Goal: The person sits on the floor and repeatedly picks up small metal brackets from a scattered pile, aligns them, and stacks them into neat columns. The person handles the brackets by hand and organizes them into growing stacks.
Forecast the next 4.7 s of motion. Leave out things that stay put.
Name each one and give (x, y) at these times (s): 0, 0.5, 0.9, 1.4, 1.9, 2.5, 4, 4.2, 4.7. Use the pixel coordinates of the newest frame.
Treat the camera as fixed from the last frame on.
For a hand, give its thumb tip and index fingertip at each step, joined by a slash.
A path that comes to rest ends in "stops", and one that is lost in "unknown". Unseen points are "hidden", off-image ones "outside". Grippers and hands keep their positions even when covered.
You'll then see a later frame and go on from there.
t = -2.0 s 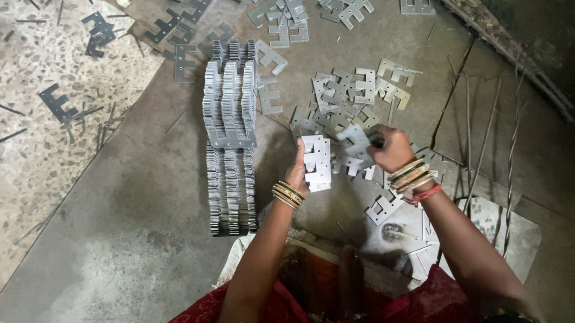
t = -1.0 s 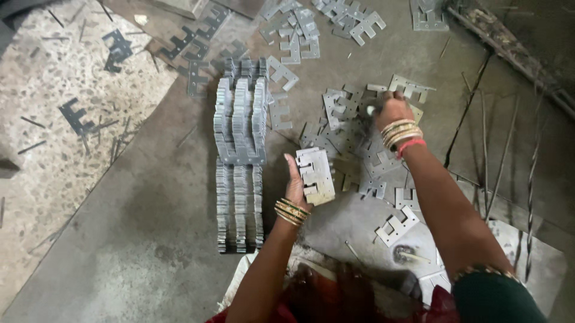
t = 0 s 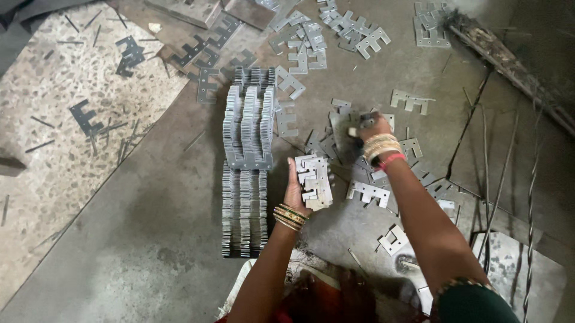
left hand: (287, 161)/(319, 162) (291, 158)/(320, 159) (302, 161)/(318, 162) (300, 162)/(318, 165) (305, 165)/(323, 168) (303, 166)/(318, 167) (303, 167)/(322, 166) (298, 165)/(318, 165) (303, 167)/(317, 169)
right hand: (357, 126)/(367, 115) (355, 156)/(362, 134) (365, 164)/(356, 153) (355, 145)/(344, 133) (362, 154)/(356, 129) (332, 157)/(333, 134) (360, 158)/(370, 146) (357, 158)/(367, 150) (358, 170)/(356, 148)

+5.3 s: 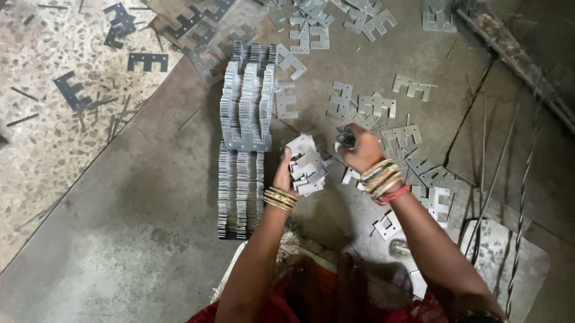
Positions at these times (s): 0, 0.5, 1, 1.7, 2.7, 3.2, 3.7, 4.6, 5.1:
bunch of E-shaped metal brackets: (306, 166) (307, 163) (316, 172) (322, 172) (314, 173) (318, 170) (320, 171) stops
left hand: (287, 150)/(303, 147) (281, 142)/(307, 142) (305, 155)/(320, 153) (307, 157)/(318, 155) (308, 161)/(317, 160) (313, 159)/(319, 156) (311, 159)/(322, 161) (305, 159)/(325, 162) (305, 153)/(324, 152)
right hand: (340, 150)/(344, 134) (335, 158)/(338, 145) (406, 140)/(395, 121) (390, 161)/(389, 144) (379, 119)/(373, 98) (380, 141)/(381, 123) (377, 153)/(374, 125) (333, 107)/(359, 92) (370, 150)/(387, 135)

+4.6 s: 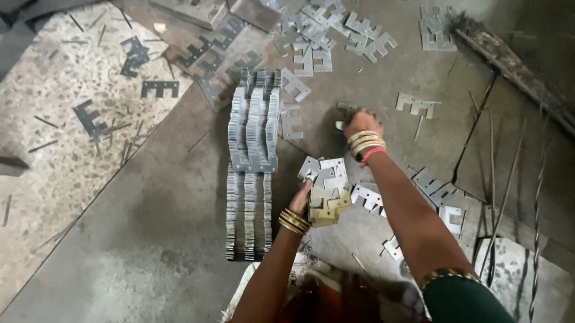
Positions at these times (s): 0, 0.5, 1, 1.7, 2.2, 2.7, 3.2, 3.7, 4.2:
bunch of E-shaped metal brackets: (326, 189) (330, 187) (324, 185) (325, 188) (326, 191) (334, 207) (343, 218) (314, 215) (307, 210)
left hand: (311, 175)/(330, 178) (311, 170)/(330, 168) (302, 167)/(323, 165) (312, 175)/(327, 179) (325, 186)/(331, 185) (333, 226)/(334, 200) (335, 236)/(336, 196) (314, 189)/(298, 200) (283, 179)/(301, 171)
right hand: (337, 124)/(362, 109) (375, 165)/(392, 150) (371, 175)/(388, 157) (357, 194)/(343, 188) (346, 200)/(357, 171) (337, 224)/(365, 186) (351, 238)/(360, 206) (330, 229)/(334, 194) (326, 228)/(323, 189)

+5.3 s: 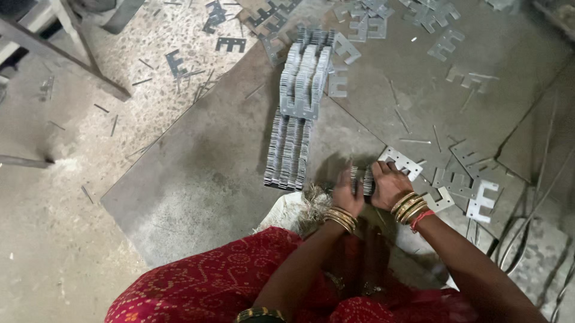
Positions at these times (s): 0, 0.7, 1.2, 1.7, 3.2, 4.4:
bunch of E-shaped metal brackets: (360, 180) (288, 120) (297, 119) (307, 117) (295, 122) (295, 122)
long bent wire tongs: (542, 184) (542, 184) (542, 184) (542, 184) outside (446, 69)
left hand: (357, 181)/(348, 162) (296, 117)/(282, 92) (285, 97)/(291, 91) (290, 95)/(286, 88) (388, 108)/(360, 81) (391, 104)/(359, 74)
right hand: (377, 189)/(376, 168) (313, 136)/(311, 110) (299, 141)/(328, 113) (293, 145)/(320, 105) (404, 31)/(418, 20) (490, 153)/(492, 134)

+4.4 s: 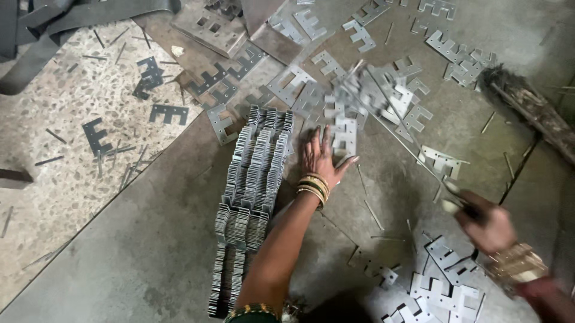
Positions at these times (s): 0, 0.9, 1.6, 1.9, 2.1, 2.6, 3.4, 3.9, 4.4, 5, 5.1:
long bent wire tongs: (411, 144) (437, 37) (503, 210) (509, 127) (500, 215) (463, 95) (400, 171) (414, 199) (453, 274) (466, 305) (495, 316)
left hand: (356, 159)/(322, 125) (359, 163)/(320, 124) (363, 214)/(336, 168) (345, 224)/(319, 183) (345, 222)/(313, 182) (351, 223)/(318, 182) (354, 217)/(327, 174) (352, 238)/(329, 201) (356, 230)/(342, 204) (359, 244)/(351, 226) (360, 244)/(353, 227)
right hand: (455, 212)/(455, 190) (437, 72)/(453, 60) (480, 231)/(488, 206) (465, 152)/(471, 148) (462, 235)/(469, 212) (434, 128)/(447, 111) (400, 186)/(407, 164) (422, 201)/(426, 186) (439, 223)/(451, 209) (455, 277)/(465, 251) (465, 276)/(480, 251)

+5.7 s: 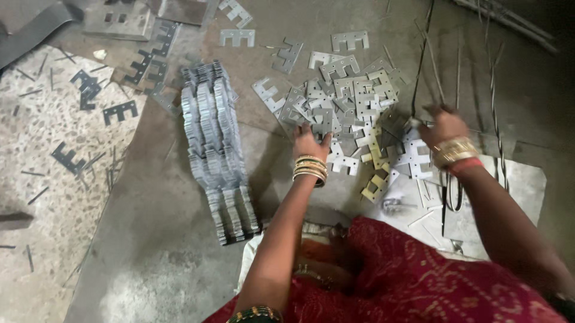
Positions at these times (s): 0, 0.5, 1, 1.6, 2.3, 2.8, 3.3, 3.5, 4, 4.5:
small bunch of E-shaped metal brackets: (321, 124) (312, 135) (321, 138) (301, 182) (311, 160) (309, 160) (301, 166) stops
left hand: (329, 135)/(309, 124) (319, 141)/(306, 134) (314, 143)/(313, 140) (292, 153)/(307, 161) (306, 151)/(308, 146) (310, 149)/(306, 143) (290, 156)/(298, 151) (291, 157)/(300, 151) (289, 154)/(298, 149) (279, 155)/(294, 150)
right hand: (416, 124)/(425, 108) (378, 96)/(388, 84) (361, 128)/(358, 121) (342, 133)/(342, 122) (342, 124)/(338, 109) (354, 100)/(348, 88) (358, 96)/(339, 79) (357, 106)/(341, 90) (332, 106)/(331, 98) (348, 98)/(341, 82)

